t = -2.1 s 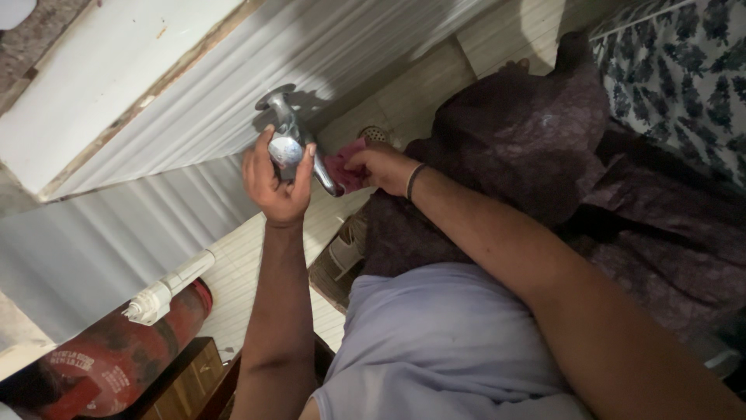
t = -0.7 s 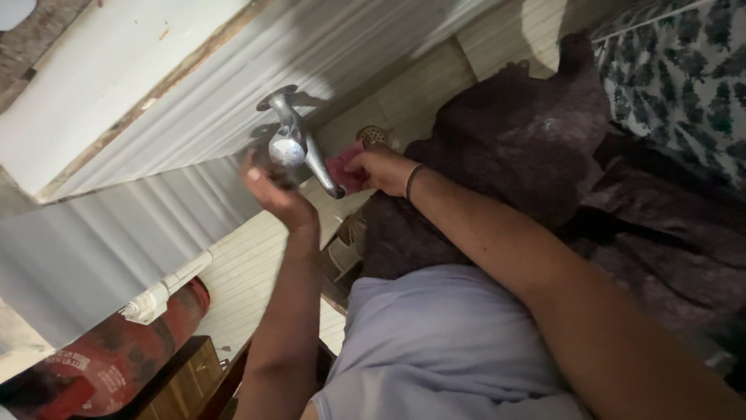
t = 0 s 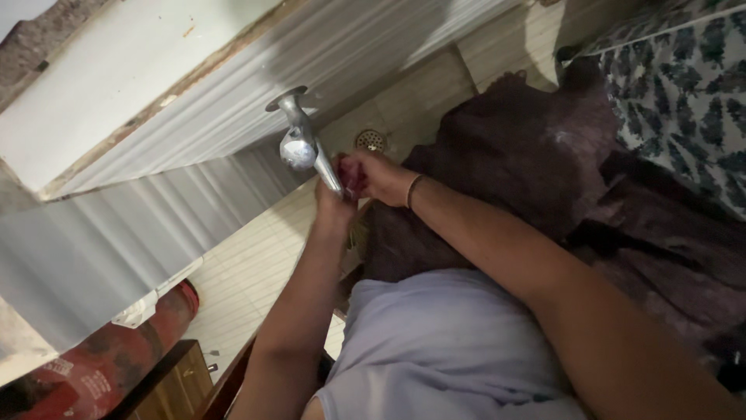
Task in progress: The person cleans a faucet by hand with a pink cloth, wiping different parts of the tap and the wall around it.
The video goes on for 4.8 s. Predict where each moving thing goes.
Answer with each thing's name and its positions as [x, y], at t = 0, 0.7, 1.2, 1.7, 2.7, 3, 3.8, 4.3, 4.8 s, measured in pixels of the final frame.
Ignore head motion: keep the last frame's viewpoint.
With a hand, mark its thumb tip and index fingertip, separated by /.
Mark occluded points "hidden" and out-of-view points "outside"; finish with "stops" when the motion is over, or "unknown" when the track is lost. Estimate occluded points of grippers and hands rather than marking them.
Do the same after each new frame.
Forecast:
left hand: [336, 159]/[346, 158] [336, 161]/[345, 154] [343, 151]/[354, 151] [328, 149]/[346, 146] [333, 143]/[348, 139] [333, 144]/[348, 139] [347, 153]/[357, 146] [338, 157]/[350, 153] [333, 158]/[345, 149]
right hand: [350, 156]/[344, 173] [344, 177]/[344, 176] [350, 168]/[343, 167] [350, 155]/[345, 165] [351, 156]/[346, 168] [352, 169]/[349, 170] [350, 164]/[343, 168] [350, 178]/[338, 163] [352, 162]/[347, 159]

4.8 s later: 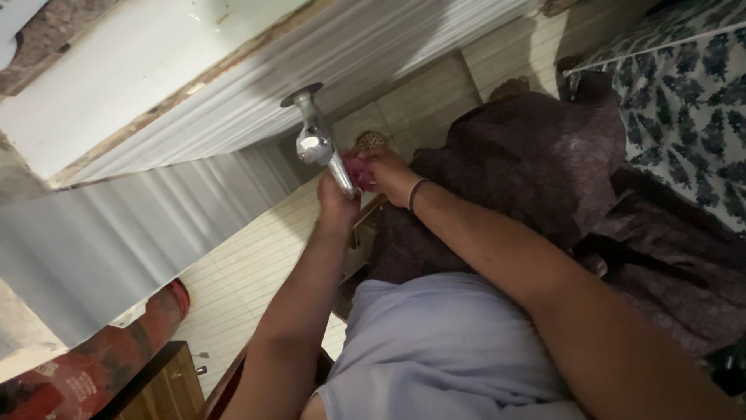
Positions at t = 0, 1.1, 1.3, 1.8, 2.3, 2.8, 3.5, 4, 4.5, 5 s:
left hand: [338, 158]/[350, 150] [344, 157]/[351, 155] [342, 159]/[348, 152] [337, 161]/[348, 148] [355, 151]/[365, 145] [347, 149]/[353, 142] [348, 149]/[355, 152] [346, 155]/[362, 157] stops

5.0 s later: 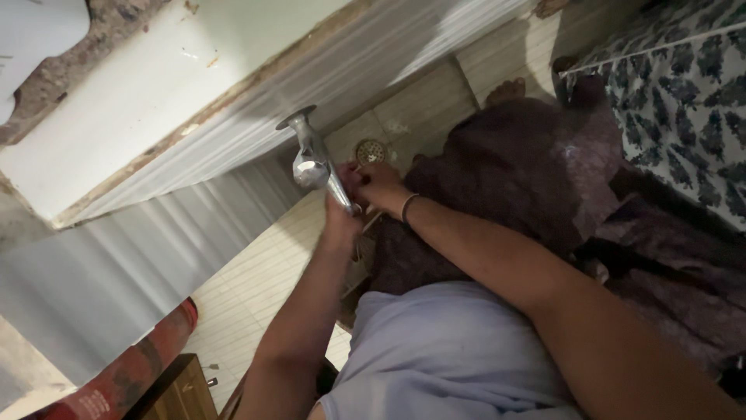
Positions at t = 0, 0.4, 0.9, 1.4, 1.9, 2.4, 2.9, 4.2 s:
left hand: [344, 171]/[358, 169] [345, 165]/[349, 164] [352, 163]/[356, 171] [346, 157]/[352, 167] [333, 160]/[354, 166] [342, 161]/[356, 167] [337, 171]/[355, 169] [339, 185]/[346, 183]
right hand: [353, 188]/[353, 184] [376, 151]/[372, 156] [375, 151]/[369, 149] [372, 152]/[367, 151] [372, 154]/[366, 151] [374, 154]/[367, 152] [357, 171]/[355, 178] [363, 179]/[364, 150]

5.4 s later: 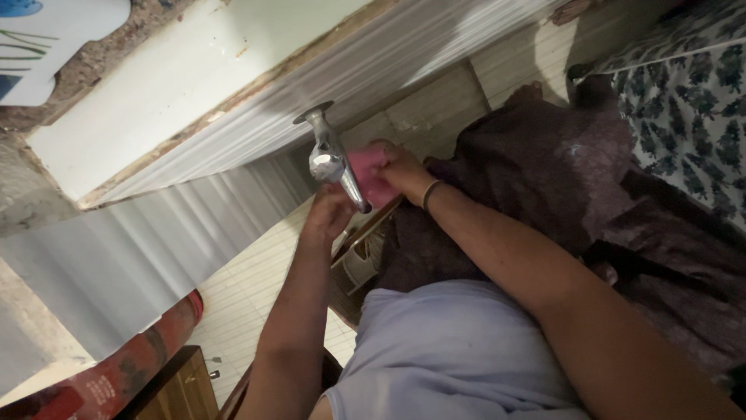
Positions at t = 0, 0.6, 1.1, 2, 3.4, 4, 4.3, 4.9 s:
pink cloth: [369, 173] [367, 162] [365, 169] [369, 176] [364, 171] [370, 184] [373, 192] [366, 180]
left hand: [351, 195]/[353, 177] [358, 195]/[361, 185] [359, 204]/[358, 187] [358, 180]/[356, 176] [331, 162]/[345, 159] [337, 175]/[340, 161] [344, 180]/[349, 163] [334, 178]/[337, 167]
right hand: [373, 172]/[367, 151] [367, 170]/[362, 153] [369, 178]/[368, 151] [370, 202]/[364, 195] [365, 177]/[363, 180] [373, 179]/[362, 157] [367, 185]/[359, 172] [371, 187]/[364, 172]

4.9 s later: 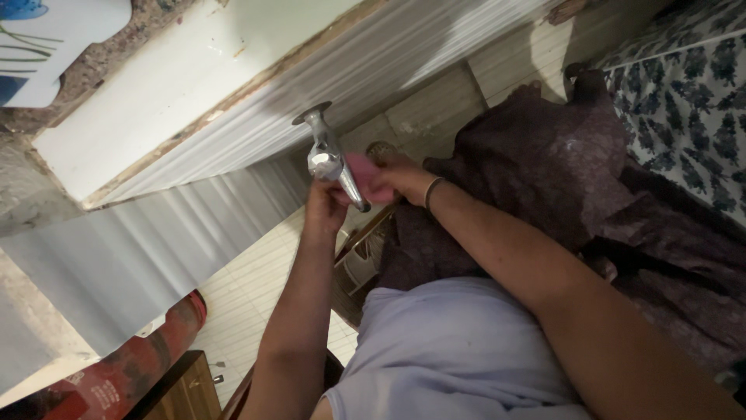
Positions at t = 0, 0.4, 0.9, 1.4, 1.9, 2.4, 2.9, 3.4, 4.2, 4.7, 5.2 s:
pink cloth: [366, 180] [367, 183] [370, 186] [370, 183] [370, 184] [373, 179] [375, 176] [377, 183] [377, 191] [368, 186] [361, 177]
left hand: [334, 178]/[337, 168] [328, 177]/[330, 168] [351, 192]/[350, 165] [368, 189]/[364, 156] [346, 174]/[364, 163] [344, 174]/[357, 163] [350, 168]/[368, 155] [357, 177]/[373, 164] [356, 180]/[372, 168] [325, 172]/[330, 166] [314, 166]/[311, 156]
right hand: [371, 187]/[364, 171] [364, 177]/[363, 161] [365, 167]/[360, 168] [367, 154]/[370, 163] [372, 155]/[375, 166] [374, 158]/[373, 154] [377, 148]/[379, 152] [381, 147]/[385, 155] [373, 164]/[373, 169] [364, 161]/[349, 172] [363, 157]/[349, 160]

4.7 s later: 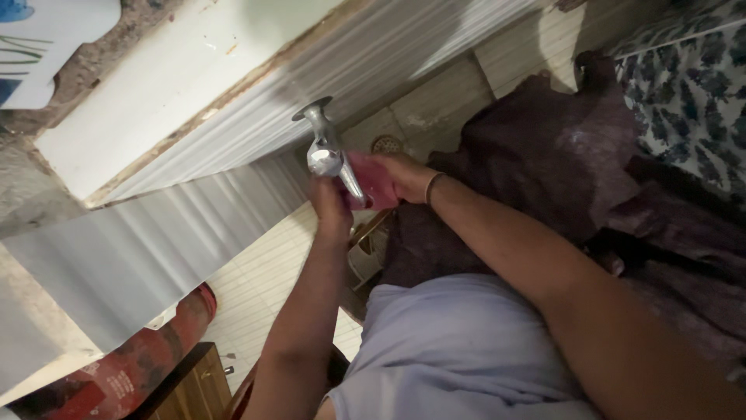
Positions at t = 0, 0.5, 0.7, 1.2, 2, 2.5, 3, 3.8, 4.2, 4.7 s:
left hand: [328, 167]/[333, 161] [317, 161]/[314, 151] [310, 156]/[318, 149] [354, 175]/[367, 173] [351, 168]/[340, 165] [362, 167]/[357, 170] [358, 178]/[358, 176] [339, 160]/[353, 160] [340, 153]/[358, 161] [339, 156]/[365, 147]
right hand: [367, 156]/[353, 167] [366, 151]/[352, 154] [369, 150]/[352, 160] [364, 166]/[358, 178] [354, 171]/[351, 180] [355, 165]/[349, 178] [350, 169]/[348, 179] [355, 162]/[353, 169] [366, 154]/[361, 166] [372, 157]/[361, 161]

